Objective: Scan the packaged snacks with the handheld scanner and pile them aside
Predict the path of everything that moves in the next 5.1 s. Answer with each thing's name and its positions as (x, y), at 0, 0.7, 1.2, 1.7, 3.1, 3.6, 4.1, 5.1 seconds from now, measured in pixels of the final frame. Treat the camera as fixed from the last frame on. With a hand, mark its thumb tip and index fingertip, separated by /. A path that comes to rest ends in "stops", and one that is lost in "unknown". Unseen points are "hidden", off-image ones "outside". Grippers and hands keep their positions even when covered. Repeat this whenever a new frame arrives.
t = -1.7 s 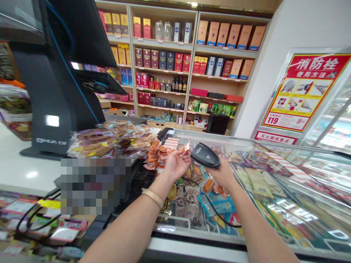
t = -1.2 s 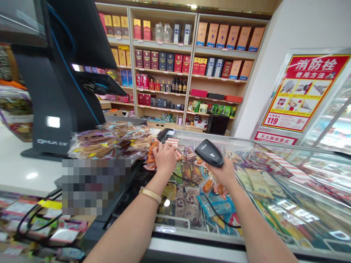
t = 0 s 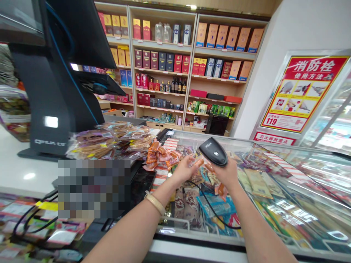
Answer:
black handheld barcode scanner: (213, 152) (205, 158) (211, 153) (214, 151) (216, 151) (203, 158) (205, 157) (218, 149)
small orange snack packet: (194, 160) (184, 156) (188, 160) hidden hidden hidden hidden hidden
small orange snack packet: hidden hidden (180, 150) (187, 161) hidden hidden hidden hidden
small orange snack packet: hidden hidden hidden hidden (197, 164) (182, 157) (184, 157) (188, 161)
left hand: (200, 167)/(196, 163) (183, 153)/(180, 155) (181, 149)/(180, 145) (188, 160)/(188, 158) (207, 169)/(203, 165) (182, 155)/(183, 152) (183, 153)/(185, 150) (214, 177)/(214, 167)
right hand: (210, 161)/(212, 159) (204, 169)/(201, 164) (208, 162)/(209, 158) (211, 160)/(211, 157) (214, 158)/(216, 159) (204, 169)/(201, 163) (204, 166)/(202, 161) (215, 157)/(217, 159)

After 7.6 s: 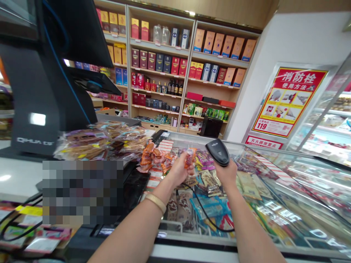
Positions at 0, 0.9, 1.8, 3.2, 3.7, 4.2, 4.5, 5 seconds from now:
black handheld barcode scanner: (218, 152) (203, 158) (209, 154) (204, 158) (198, 161) (201, 159) (207, 156) (205, 157)
small orange snack packet: (190, 159) (182, 154) (182, 154) hidden hidden hidden hidden hidden
left hand: (191, 153)/(195, 158) (188, 153)/(188, 149) (182, 159)/(186, 148) (183, 152)/(177, 152) (183, 151)/(178, 148) (182, 150)/(178, 148) (183, 153)/(182, 149) (189, 172)/(193, 171)
right hand: (214, 159)/(216, 159) (201, 167)/(200, 161) (207, 163)/(207, 159) (203, 167)/(202, 162) (202, 171)/(199, 165) (203, 168)/(201, 160) (207, 165)/(206, 157) (206, 165)/(206, 161)

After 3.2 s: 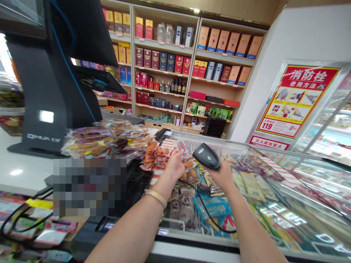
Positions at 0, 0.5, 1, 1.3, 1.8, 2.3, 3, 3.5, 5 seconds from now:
black handheld barcode scanner: (207, 157) (201, 161) (204, 158) (211, 155) (209, 156) (209, 156) (208, 156) (208, 156) (216, 153)
small orange snack packet: hidden hidden hidden hidden hidden hidden (167, 151) (173, 144) (208, 178)
left hand: (186, 151)/(180, 150) (186, 150)/(181, 147) (185, 149)/(181, 147) (186, 151)/(185, 147) (192, 171)/(196, 170) (190, 167)/(189, 170) (173, 154)/(173, 153) (176, 147)/(178, 141) (203, 182)/(204, 184)
right hand: (206, 166)/(205, 161) (205, 170)/(202, 164) (206, 167)/(204, 160) (210, 164)/(209, 157) (209, 165)/(209, 161) (209, 165)/(209, 161) (208, 165)/(208, 160) (209, 165)/(208, 160) (213, 160)/(216, 159)

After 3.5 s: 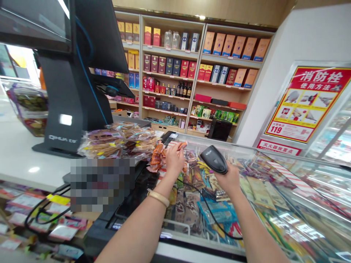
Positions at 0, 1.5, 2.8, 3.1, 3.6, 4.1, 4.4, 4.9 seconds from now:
black handheld barcode scanner: (214, 159) (222, 156) (215, 159) (211, 160) (208, 162) (221, 157) (218, 157) (216, 158)
small orange snack packet: (180, 147) (214, 181) (216, 184) stops
small orange snack packet: hidden hidden (191, 151) (191, 150) (189, 149) (204, 167) (213, 179) (213, 179)
left hand: (182, 150)/(184, 144) (208, 186)/(209, 188) (191, 150)/(189, 150) (193, 152)/(189, 149) (192, 151)/(186, 152) (203, 171)/(206, 168) (210, 178)/(213, 171) (191, 171)/(193, 171)
right hand: (215, 168)/(214, 163) (219, 163)/(221, 163) (214, 167)/(214, 164) (212, 169)/(211, 165) (212, 171)/(209, 168) (218, 164)/(220, 161) (217, 165)/(219, 163) (216, 166)/(217, 163)

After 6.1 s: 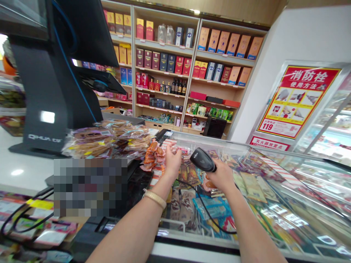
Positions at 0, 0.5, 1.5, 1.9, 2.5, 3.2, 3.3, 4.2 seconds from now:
black handheld barcode scanner: (203, 160) (214, 155) (210, 156) (209, 156) (204, 159) (211, 155) (216, 154) (211, 156)
small orange snack packet: (182, 152) (199, 166) (206, 175) stops
small orange snack packet: hidden (174, 156) (175, 154) (181, 153) (182, 152) (190, 154) (198, 161) hidden
left hand: (180, 152)/(176, 144) (200, 169)/(201, 167) (174, 168)/(178, 158) (183, 155)/(183, 152) (182, 148)/(182, 147) (188, 152)/(188, 150) (197, 160)/(196, 157) unknown
right hand: (209, 170)/(206, 165) (214, 162)/(214, 159) (212, 164)/(211, 161) (212, 164)/(211, 162) (206, 167)/(205, 165) (210, 164)/(211, 163) (212, 161)/(214, 161) (211, 165)/(212, 165)

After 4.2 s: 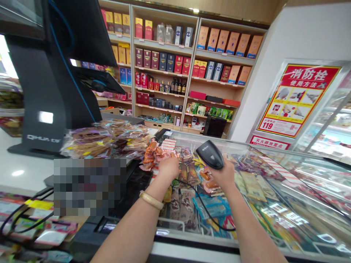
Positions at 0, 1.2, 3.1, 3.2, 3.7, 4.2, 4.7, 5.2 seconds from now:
black handheld barcode scanner: (210, 155) (200, 160) (202, 160) (201, 160) (203, 159) (206, 156) (205, 158) (204, 158)
small orange snack packet: hidden (183, 152) (196, 177) stops
small orange snack packet: hidden hidden (180, 151) (181, 151) (182, 152) (193, 171) stops
right hand: (210, 164)/(211, 165) (202, 171)/(202, 169) (207, 168)/(204, 164) (207, 169)/(204, 164) (207, 168)/(205, 162) (208, 165)/(208, 158) (208, 166)/(206, 160) (207, 167)/(205, 162)

